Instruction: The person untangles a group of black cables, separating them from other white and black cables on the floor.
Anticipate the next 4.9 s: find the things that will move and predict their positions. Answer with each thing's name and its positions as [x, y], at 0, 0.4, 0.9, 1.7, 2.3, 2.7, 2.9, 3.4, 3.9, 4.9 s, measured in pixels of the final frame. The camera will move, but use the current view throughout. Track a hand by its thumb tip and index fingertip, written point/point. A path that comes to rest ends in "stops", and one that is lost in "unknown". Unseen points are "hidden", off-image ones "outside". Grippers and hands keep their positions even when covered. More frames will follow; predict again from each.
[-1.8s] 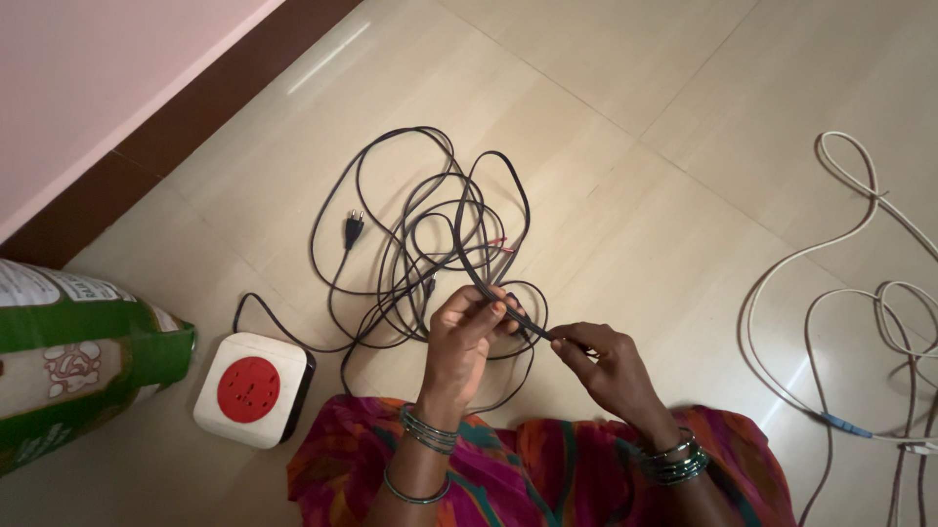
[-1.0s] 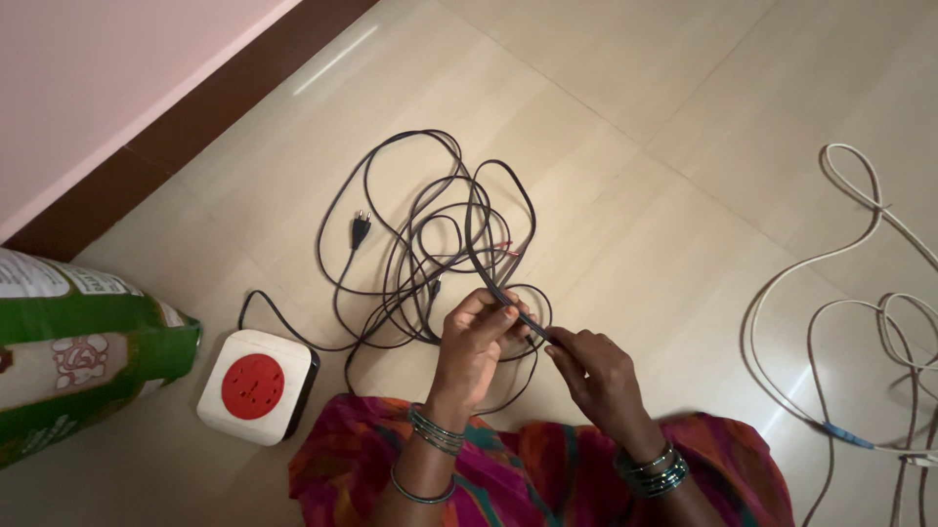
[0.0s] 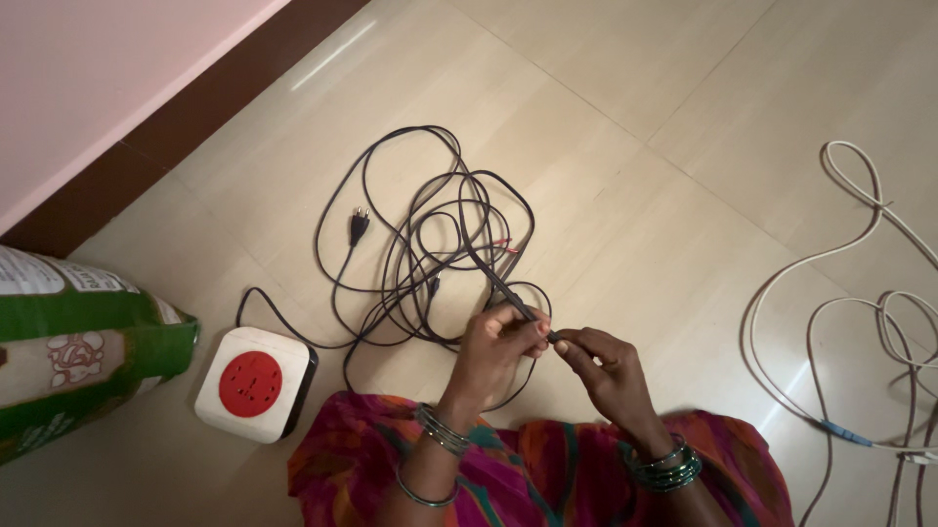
flat black RCA cable with red, yellow and white plugs: [491, 275] [472, 283] [474, 282] [484, 281] [485, 281] [498, 278] stops
left hand: [540, 321]/[545, 320] [505, 297]/[510, 298] [507, 300]/[513, 298] [509, 303]/[515, 298] [512, 302]/[517, 301] [535, 318]/[541, 313] [533, 315]/[542, 313] [525, 310]/[535, 304] stops
right hand: [560, 346]/[554, 340] [571, 346]/[567, 340] [581, 337]/[570, 345] [557, 361]/[551, 362] [567, 357]/[559, 362] [559, 347]/[551, 345] [562, 344]/[552, 346] [564, 345]/[556, 349] [571, 350]/[562, 348] [568, 345]/[566, 336]

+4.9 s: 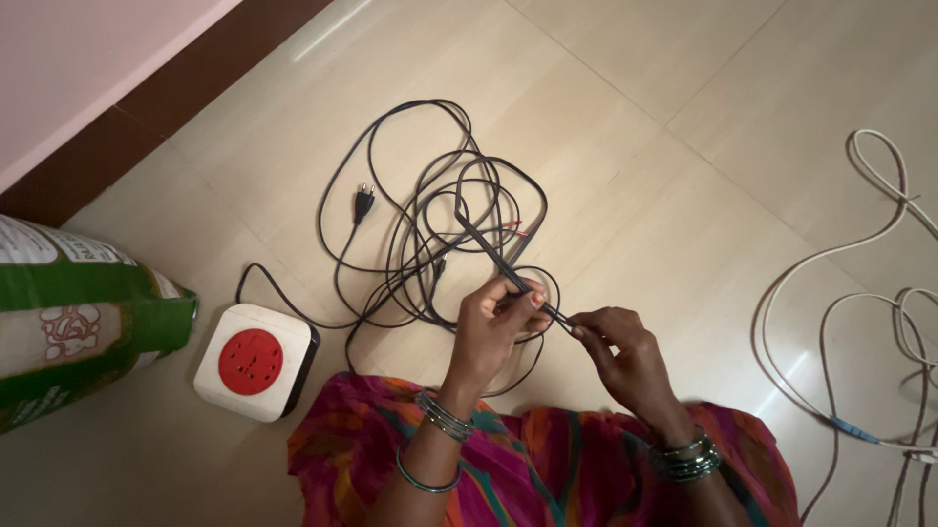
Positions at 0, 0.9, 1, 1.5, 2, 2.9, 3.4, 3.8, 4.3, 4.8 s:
flat black RCA cable with red, yellow and white plugs: [501, 265] [499, 267] [500, 267] [503, 261] [503, 264] [506, 269] [516, 268] stops
left hand: [536, 294]/[541, 291] [535, 294]/[541, 291] [536, 294]/[542, 292] [548, 304]/[538, 291] [525, 290]/[528, 293] [585, 321]/[585, 324] stops
right hand: [575, 331]/[574, 322] [573, 331]/[565, 334] [573, 332]/[565, 336] [567, 338]/[559, 338] [579, 335]/[573, 338] [641, 325]/[642, 326] [658, 306]/[656, 301] [706, 352]/[704, 344] [666, 318]/[663, 311] [663, 306]/[666, 305]

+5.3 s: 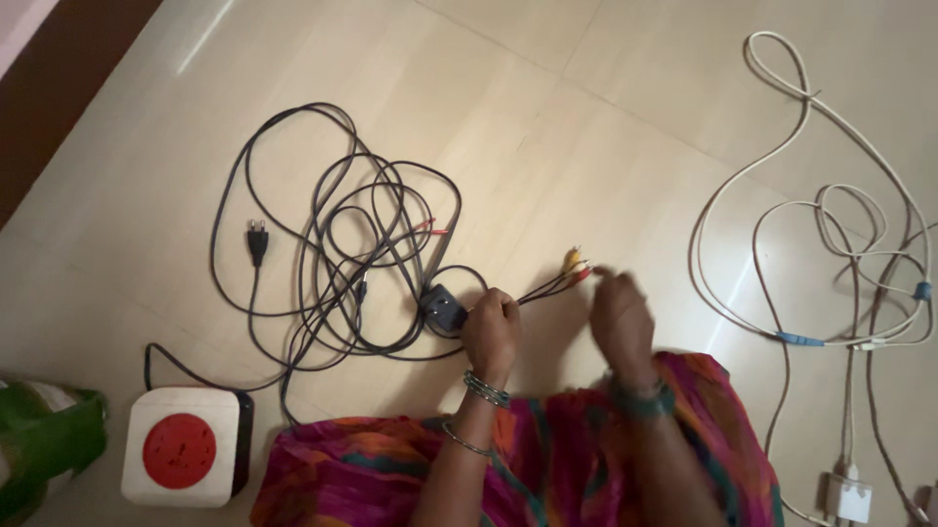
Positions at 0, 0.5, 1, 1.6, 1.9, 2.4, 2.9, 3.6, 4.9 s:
flat black RCA cable with red, yellow and white plugs: [435, 262] [436, 258] [436, 260] [438, 256] [438, 257] [439, 256] [437, 257] [432, 262] [487, 360]
left hand: [510, 299]/[507, 304] [513, 301]/[515, 290] [516, 306]/[522, 296] [514, 301]/[513, 299] [512, 302]/[512, 299] [514, 296]/[509, 301] [515, 300]/[512, 304] [523, 294]/[522, 293] [469, 318]/[481, 311]
right hand: [601, 289]/[596, 269] [582, 330]/[564, 283] [577, 327]/[561, 284] [570, 334]/[536, 289] [558, 338]/[527, 292] [560, 334]/[528, 295] [579, 279]/[568, 263] [545, 289]/[532, 302] [514, 323]/[506, 324]

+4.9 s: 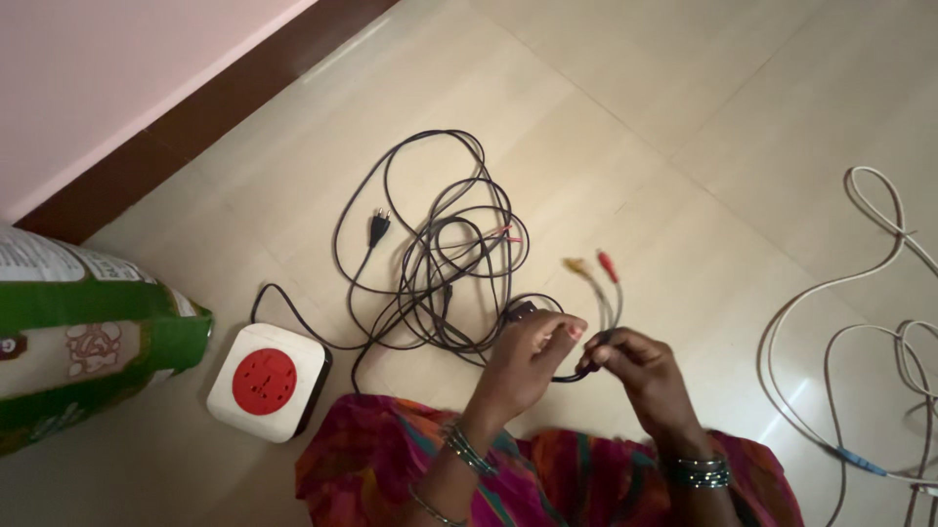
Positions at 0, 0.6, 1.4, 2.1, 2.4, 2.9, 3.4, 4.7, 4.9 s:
flat black RCA cable with red, yellow and white plugs: [564, 379] [572, 346] [567, 340] [561, 339] [561, 339] [560, 343] [561, 342] [564, 342] [571, 318]
left hand: [572, 330]/[579, 330] [581, 350]/[587, 347] [586, 335]/[590, 327] [568, 326]/[567, 314] [556, 320]/[555, 306] [560, 322]/[558, 310] [566, 323]/[563, 312] [549, 342]/[545, 339] [465, 292]/[477, 293]
right hand: [598, 352]/[590, 352] [613, 333]/[591, 327] [584, 346]/[578, 338] [601, 332]/[598, 321] [599, 337]/[596, 319] [591, 341]/[590, 323] [598, 337]/[597, 322] [748, 331]/[732, 328] [892, 373]/[870, 370]

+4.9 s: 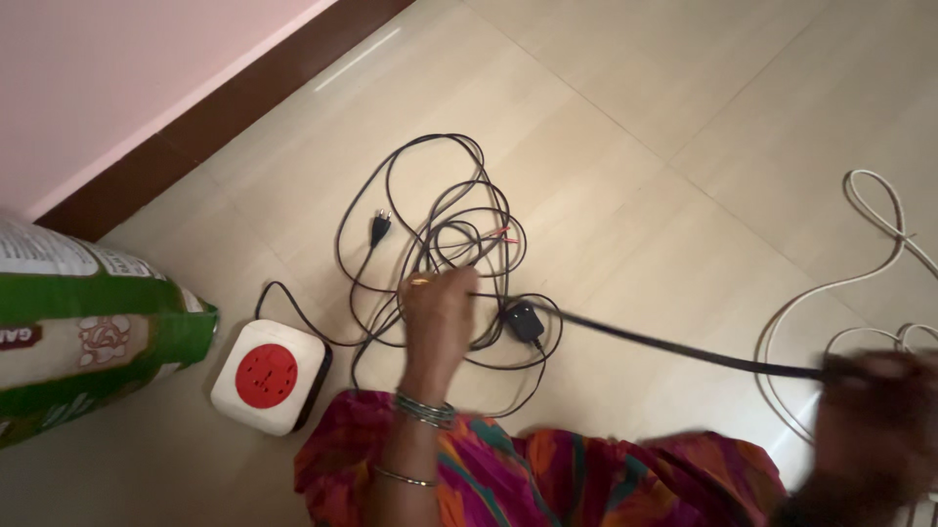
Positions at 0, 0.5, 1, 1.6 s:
flat black RCA cable with red, yellow and white plugs: [564, 316] [537, 321] [395, 305] [486, 357]
left hand: [462, 291]/[473, 292] [375, 264]/[363, 280] [303, 333]/[376, 300] [522, 337]/[542, 303]
right hand: [882, 370]/[861, 368] [899, 377]/[877, 367] [698, 329]/[685, 328] [694, 323]/[696, 325]

